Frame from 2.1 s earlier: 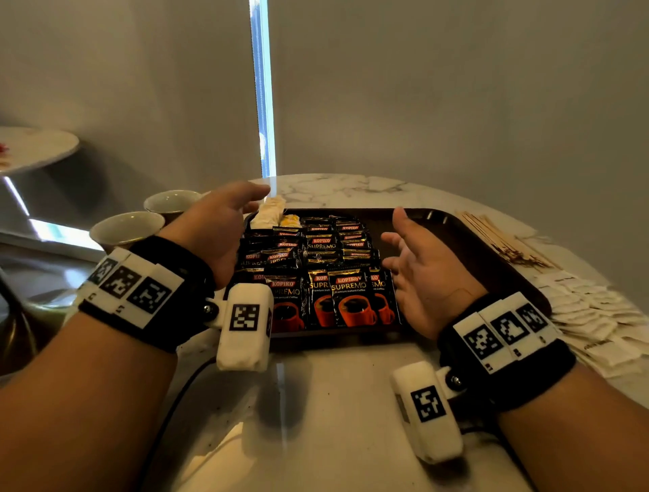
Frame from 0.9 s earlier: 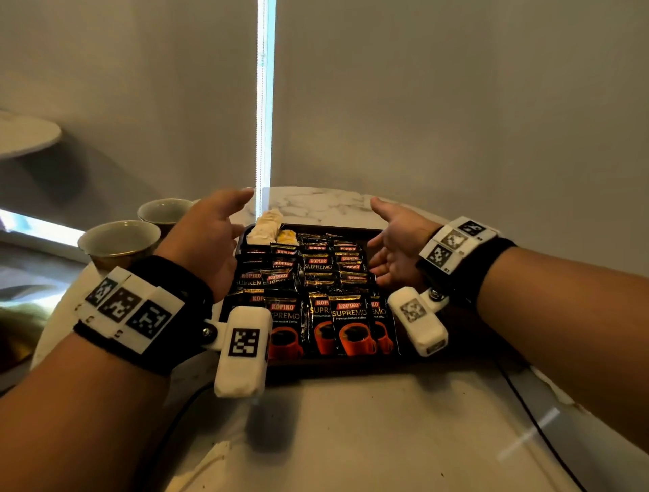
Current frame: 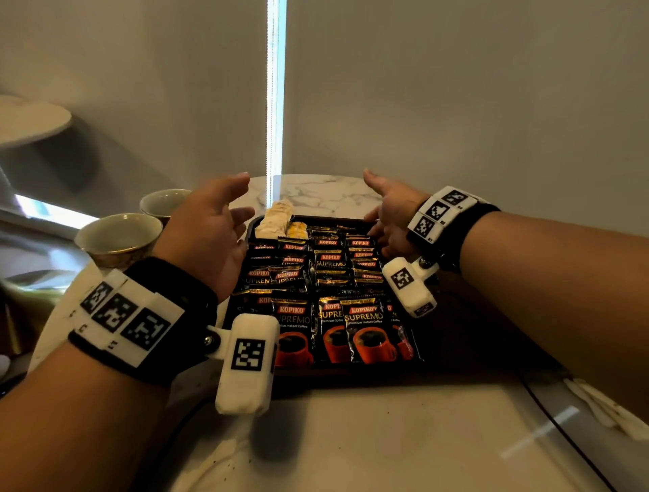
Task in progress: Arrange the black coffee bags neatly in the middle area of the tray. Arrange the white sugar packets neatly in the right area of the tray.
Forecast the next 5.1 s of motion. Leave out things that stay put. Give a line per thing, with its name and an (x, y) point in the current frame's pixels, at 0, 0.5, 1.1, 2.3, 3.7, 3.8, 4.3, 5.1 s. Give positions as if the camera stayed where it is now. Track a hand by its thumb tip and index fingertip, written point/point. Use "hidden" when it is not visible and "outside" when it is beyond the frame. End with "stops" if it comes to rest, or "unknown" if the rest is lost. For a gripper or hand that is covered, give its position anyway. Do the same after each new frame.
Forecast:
bunch of white sugar packets: hidden hidden hidden (614, 410) (610, 431) (611, 434) (590, 415) (561, 291)
left hand: (244, 177)/(256, 184) (238, 172)/(257, 176) (354, 153)/(351, 162) (413, 210)/(434, 230) (427, 224)/(449, 248) (427, 225)/(451, 249) (439, 234)/(457, 261) (503, 293)/(504, 325)
right hand: (359, 175)/(364, 227) (460, 182)/(449, 238) (467, 211)/(438, 267) outside/(606, 378) (646, 470)/(555, 406) (647, 472)/(557, 410) (605, 440)/(552, 397) (564, 328)/(550, 277)

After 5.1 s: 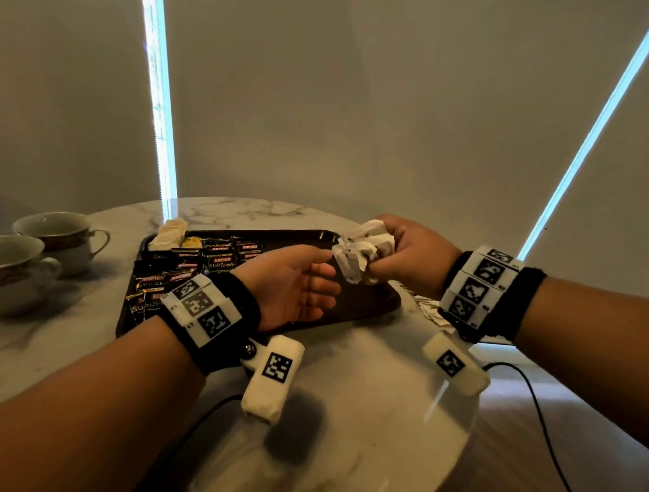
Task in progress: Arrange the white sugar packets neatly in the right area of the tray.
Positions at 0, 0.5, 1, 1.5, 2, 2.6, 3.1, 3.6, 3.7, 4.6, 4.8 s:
bunch of white sugar packets: (361, 251) (298, 249) (255, 231) (254, 250) (262, 249) (280, 237) (270, 242) (276, 235) (273, 236) (246, 242) (240, 234)
white sugar packet: hidden hidden hidden hidden hidden hidden hidden hidden hidden (282, 225) (306, 224)
left hand: (330, 258)/(334, 279) (297, 214)/(331, 230) (261, 200)/(287, 220) (263, 222)/(279, 236) (264, 200)/(293, 239) (264, 253)/(281, 247) (267, 234)/(281, 241) (267, 218)/(292, 245) (268, 215)/(295, 241) (263, 223)/(274, 223) (251, 221)/(257, 213)
right hand: (368, 275)/(353, 242) (293, 271)/(290, 215) (260, 237)/(264, 219) (250, 255)/(257, 232) (259, 257)/(273, 233) (282, 227)/(295, 216) (257, 239)/(254, 212) (274, 253)/(257, 215) (274, 253)/(257, 210) (272, 229)/(272, 226) (299, 224)/(297, 221)

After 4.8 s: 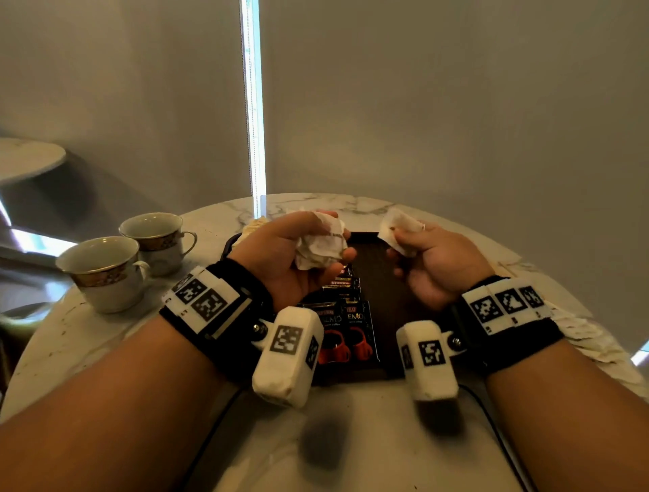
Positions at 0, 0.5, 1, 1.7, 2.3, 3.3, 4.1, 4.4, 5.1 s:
bunch of white sugar packets: (320, 244) (305, 211) (276, 221) (295, 239) (289, 233) (283, 227) (296, 230) (292, 233) (289, 243)
white sugar packet: (400, 230) (395, 286) (399, 207) (327, 205) (326, 215) (362, 258) stops
white sugar packet: hidden hidden hidden hidden hidden hidden (307, 218) (316, 214) (334, 224)
left hand: (333, 230)/(341, 219) (312, 191)/(324, 186) (281, 201)/(301, 198) (305, 214)/(318, 215) (305, 213)/(309, 209) (293, 209)/(296, 208) (297, 219)/(311, 216) (303, 211)/(314, 210) (312, 209)/(326, 216)
right hand: (391, 230)/(388, 226) (399, 295)/(388, 292) (393, 215)/(392, 209) (330, 214)/(331, 200) (330, 222)/(329, 202) (376, 250)/(370, 252) (378, 202)/(378, 207) (326, 211)/(321, 219) (328, 218)/(324, 200)

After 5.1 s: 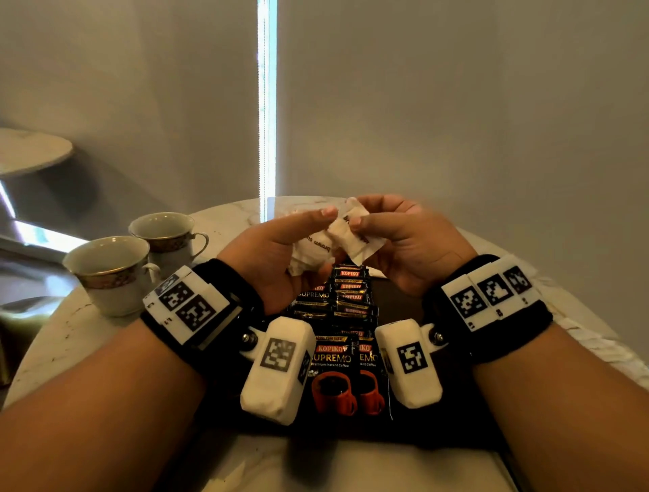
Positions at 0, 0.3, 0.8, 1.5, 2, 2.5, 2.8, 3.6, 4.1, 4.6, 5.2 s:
white sugar packet: (355, 231) (342, 220) (366, 205) (414, 260) (412, 265) (412, 266) (411, 268) (402, 268) (401, 267) (406, 268) hidden
left hand: (337, 215)/(347, 222) (324, 214)/(321, 214) (323, 216)/(322, 221) (317, 214)/(319, 221) (318, 213)/(320, 220) (317, 215)/(319, 222) (317, 214)/(319, 220) (317, 215)/(319, 219) (317, 214)/(319, 222) (317, 213)/(319, 219) (329, 223)/(330, 216)
right hand: (350, 225)/(345, 206) (343, 232)/(341, 221) (372, 209)/(377, 201) (428, 268)/(418, 268) (429, 270)/(420, 269) (427, 264)/(422, 263) (426, 251)/(426, 254) (409, 246)/(404, 259) (406, 247)/(404, 260) (414, 241)/(408, 260) (364, 210)/(359, 223)

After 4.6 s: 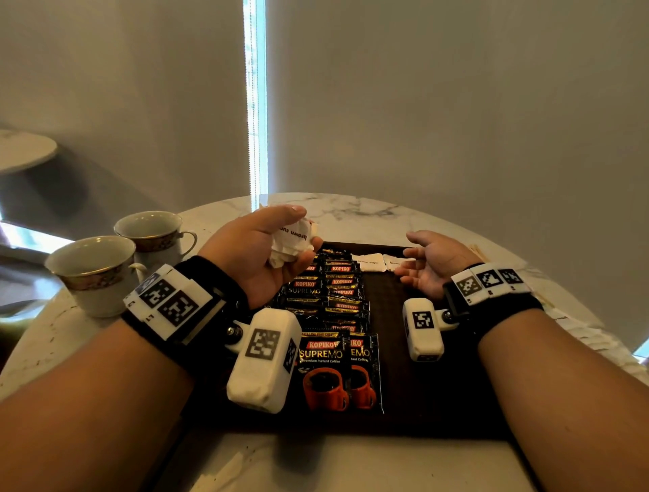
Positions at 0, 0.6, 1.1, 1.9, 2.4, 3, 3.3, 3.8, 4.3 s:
white sugar packet: hidden (323, 210) (362, 221) (345, 201) (379, 257) (372, 261) stops
left hand: (304, 210)/(307, 215) (316, 219)/(319, 212) (304, 224)/(314, 210) (311, 216)/(311, 210) (303, 212)/(308, 209) (304, 213)/(309, 210) (303, 210)/(306, 208) (303, 208)/(308, 210) (297, 212)/(307, 207)
right hand: (404, 236)/(399, 255) (352, 205)/(348, 219) (361, 210)/(355, 204) (355, 211)/(348, 206) (394, 259)/(383, 261) (395, 268)/(379, 265) (392, 269)/(380, 263) (387, 263)/(380, 263) (386, 257)/(381, 262)

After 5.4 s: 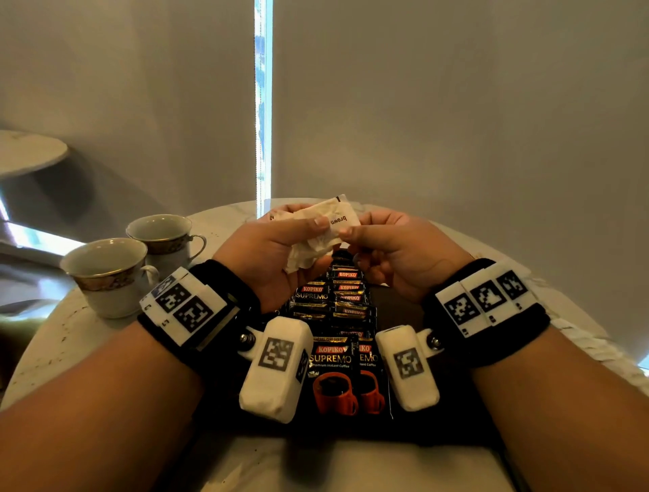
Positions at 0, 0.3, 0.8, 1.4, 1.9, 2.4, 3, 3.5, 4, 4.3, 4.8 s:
bunch of white sugar packets: (306, 246) (307, 244) (306, 255) (300, 246) (301, 247) (300, 248) (300, 247) (313, 243) (319, 261) (321, 264) (325, 269)
white sugar packet: (334, 220) (355, 221) (355, 238) (410, 221) (409, 268) (407, 270) (409, 273) (412, 275) hidden hidden hidden
white sugar packet: hidden hidden hidden hidden hidden hidden hidden (320, 235) (348, 230) (362, 230) (373, 256)
left hand: (327, 219)/(327, 210) (316, 238)/(324, 213) (339, 236)/(333, 226) (316, 219)/(320, 213) (316, 222)/(320, 216) (314, 222)/(318, 217) (312, 225)/(319, 218) (311, 242)/(332, 217) (342, 237)/(340, 228) (343, 238)/(344, 234) (357, 247)/(357, 239)
right hand: (340, 230)/(339, 235) (363, 218)/(357, 216) (345, 227)/(341, 215) (416, 220)/(413, 224) (426, 272)/(421, 270) (421, 268)/(417, 275) (422, 263)/(419, 270) (403, 215)/(405, 222) (360, 244)/(359, 247) (376, 237)/(368, 236) (369, 237)/(362, 228)

